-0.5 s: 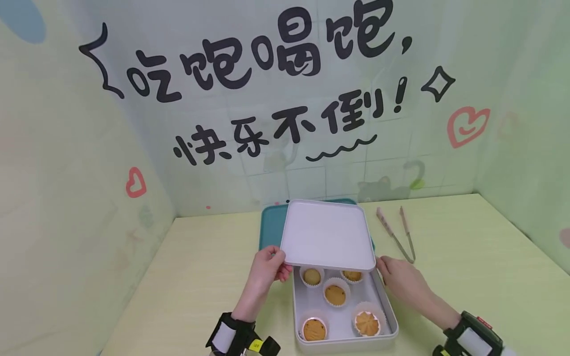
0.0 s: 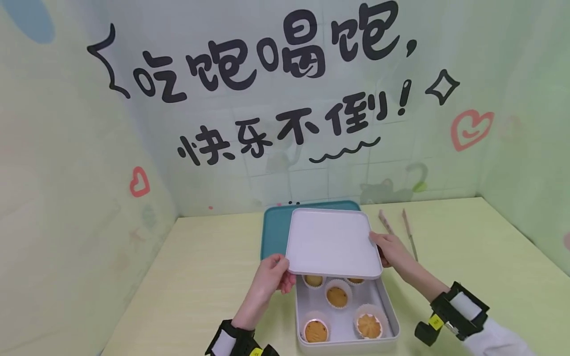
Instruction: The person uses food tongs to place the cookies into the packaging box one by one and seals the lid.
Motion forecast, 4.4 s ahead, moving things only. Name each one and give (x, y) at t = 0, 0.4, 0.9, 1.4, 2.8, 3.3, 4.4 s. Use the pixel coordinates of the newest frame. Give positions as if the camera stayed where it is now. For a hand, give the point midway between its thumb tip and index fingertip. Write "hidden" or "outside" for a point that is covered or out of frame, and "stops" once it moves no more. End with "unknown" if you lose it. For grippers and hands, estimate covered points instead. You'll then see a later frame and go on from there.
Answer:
white square box lid: (333, 242) (334, 243) (333, 230) (336, 249) (342, 290) (342, 292) hidden
left hand: (286, 262) (290, 240) (283, 225) (287, 241) (296, 280) (296, 281) unknown
right hand: (363, 238) (363, 233) (365, 222) (362, 229) (364, 270) (364, 270) unknown

